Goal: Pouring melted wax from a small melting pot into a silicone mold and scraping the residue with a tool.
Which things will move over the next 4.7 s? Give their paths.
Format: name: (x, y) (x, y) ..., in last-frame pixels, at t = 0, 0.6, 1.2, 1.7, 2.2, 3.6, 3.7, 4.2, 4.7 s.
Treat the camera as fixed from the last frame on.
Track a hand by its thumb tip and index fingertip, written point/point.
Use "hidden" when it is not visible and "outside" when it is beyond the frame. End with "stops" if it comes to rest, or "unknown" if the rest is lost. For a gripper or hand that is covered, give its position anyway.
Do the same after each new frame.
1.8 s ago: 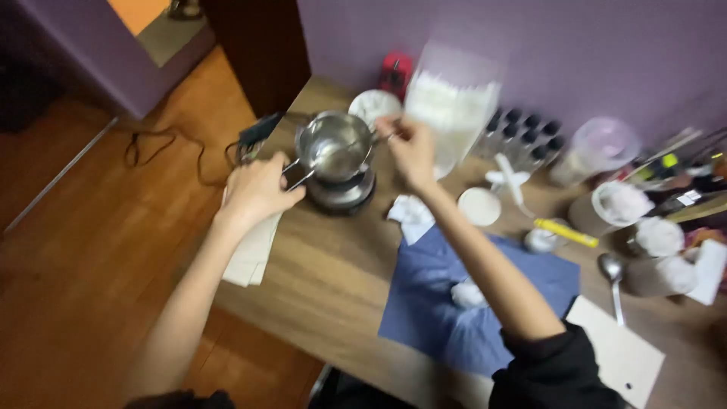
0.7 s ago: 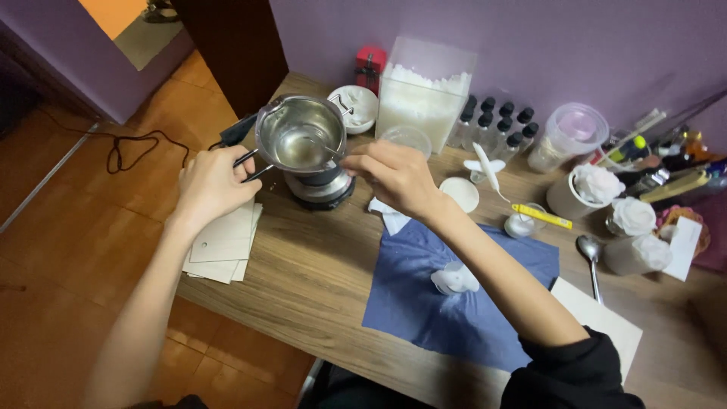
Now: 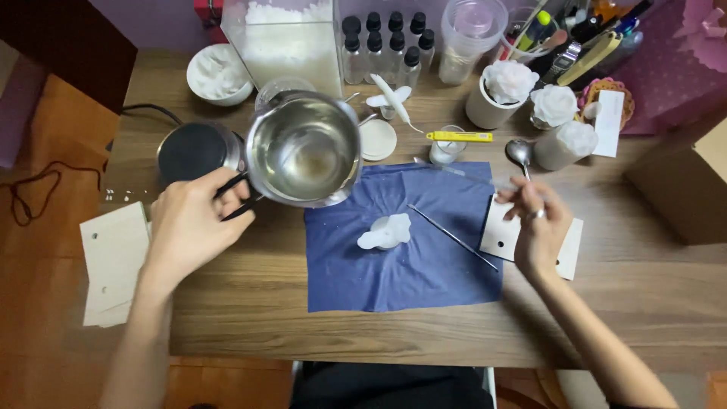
stainless steel melting pot: (303, 150) (356, 150) (407, 123) (416, 125) (407, 116) (416, 120) (424, 118) (441, 131) (441, 132)
thin metal stirring tool: (462, 174) (437, 212) stops
left hand: (245, 215)/(241, 204) (297, 203)/(293, 191) (351, 193)/(340, 180) (379, 200)/(362, 190) (387, 192)/(390, 186) (344, 228)/(342, 194) (331, 234)/(327, 194) (390, 258)/(371, 213) (378, 255)/(382, 220)
right hand: (528, 184)/(515, 181) (465, 232)/(459, 217) (391, 271)/(376, 276) (372, 211)/(344, 210) (386, 182)/(351, 172) (445, 173)/(415, 176) (456, 167)/(424, 172) (469, 210)/(449, 198) (476, 197)/(460, 193)

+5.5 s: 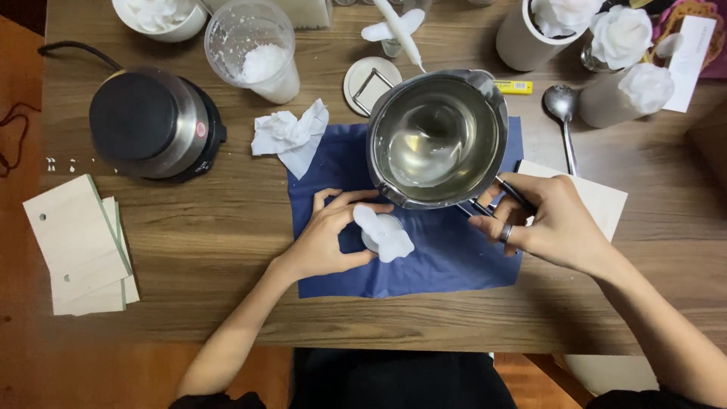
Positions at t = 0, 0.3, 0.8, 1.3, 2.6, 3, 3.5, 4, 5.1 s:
stainless steel melting pot: (436, 140) (449, 143) (444, 158) (449, 162) (442, 169) (440, 170) (439, 171) (438, 172) (434, 174)
left hand: (379, 254)/(391, 214) (393, 258)/(375, 205) (420, 263)/(355, 191) (413, 253)/(350, 195) (391, 248)/(346, 190) (388, 248)/(352, 192) (390, 246)/(355, 195) stops
right hand: (472, 228)/(486, 213) (476, 229)/(483, 220) (472, 243)/(477, 231) (477, 247)/(486, 237) (477, 251)/(489, 244) (476, 250)/(485, 239) (478, 250)/(490, 240) (478, 250)/(490, 241) (479, 251)/(497, 245)

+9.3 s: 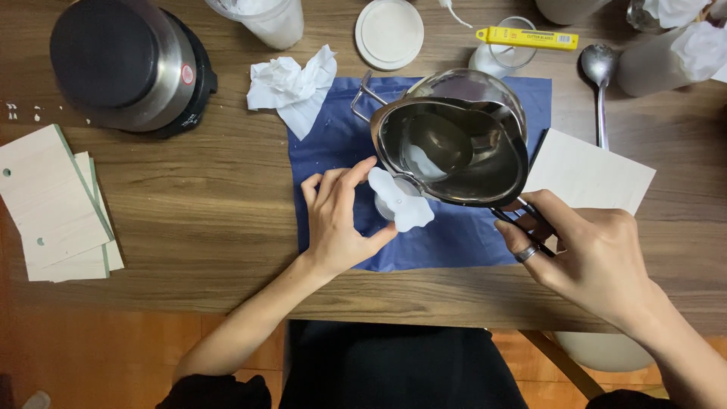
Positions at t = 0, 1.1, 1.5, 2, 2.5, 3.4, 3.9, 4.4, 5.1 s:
stainless steel melting pot: (449, 141) (450, 140) (453, 140) (464, 136) (478, 121) (498, 110) (508, 107) (503, 114) (505, 114)
small mold with white wick holder on top: (399, 201) (400, 201) (400, 201) (399, 200) (398, 199) (374, 200) (377, 201) (368, 205) (366, 205)
left hand: (399, 219)/(371, 163) (400, 219)/(370, 163) (401, 219)/(371, 163) (401, 219)/(368, 160) (403, 223)/(369, 159) (376, 233)/(351, 164) (394, 217)/(352, 160) (383, 217)/(346, 159) (393, 209)/(333, 155)
right hand: (508, 226)/(526, 223) (510, 227)/(529, 224) (511, 226)/(525, 221) (507, 228)/(525, 225) (515, 218)/(521, 209) (537, 218)/(529, 204) (542, 217)/(546, 203) (536, 224)/(541, 208) (536, 226)/(539, 207)

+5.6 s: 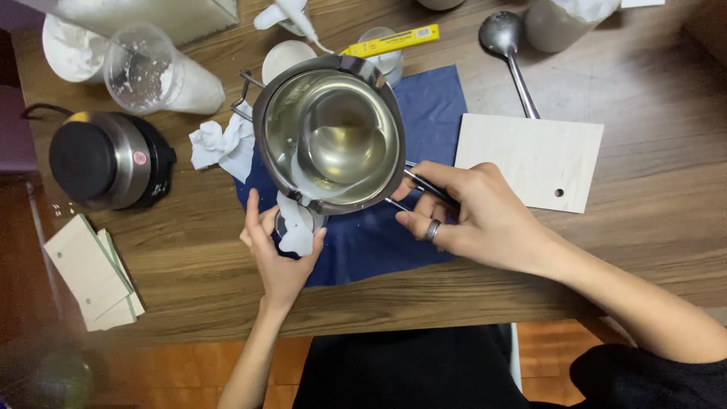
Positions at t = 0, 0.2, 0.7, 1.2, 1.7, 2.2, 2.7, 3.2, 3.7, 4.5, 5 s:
stainless steel melting pot: (328, 135) (322, 139) (329, 136) (328, 148) (340, 152) (338, 153) (336, 154) (332, 154) (329, 157) (324, 161) (322, 162)
small mold with white wick holder on top: (296, 225) (295, 222) (303, 222) (309, 222) stops
left hand: (324, 230)/(251, 194) (331, 227)/(257, 187) (322, 230)/(299, 202) (325, 235)/(295, 207) (321, 230)/(294, 205) (320, 230)/(294, 207) (323, 231)/(293, 210) stops
right hand: (400, 221)/(400, 206) (395, 223)/(390, 204) (385, 218)/(386, 202) (380, 225)/(382, 205) (390, 228)/(393, 209) (389, 229)/(399, 215) (388, 228)/(404, 214) (387, 224)/(392, 205) (387, 224)/(392, 203) (382, 225)/(387, 204) (382, 224)/(383, 205)

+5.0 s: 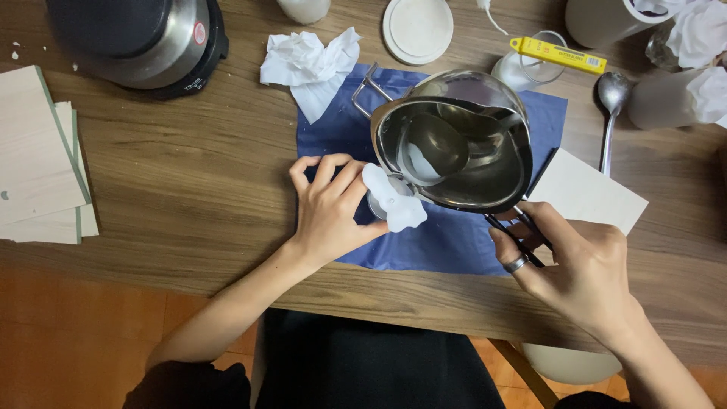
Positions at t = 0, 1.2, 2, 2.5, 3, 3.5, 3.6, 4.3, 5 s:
left hand: (401, 213)/(373, 181) (414, 225)/(372, 182) (402, 221)/(368, 157) stops

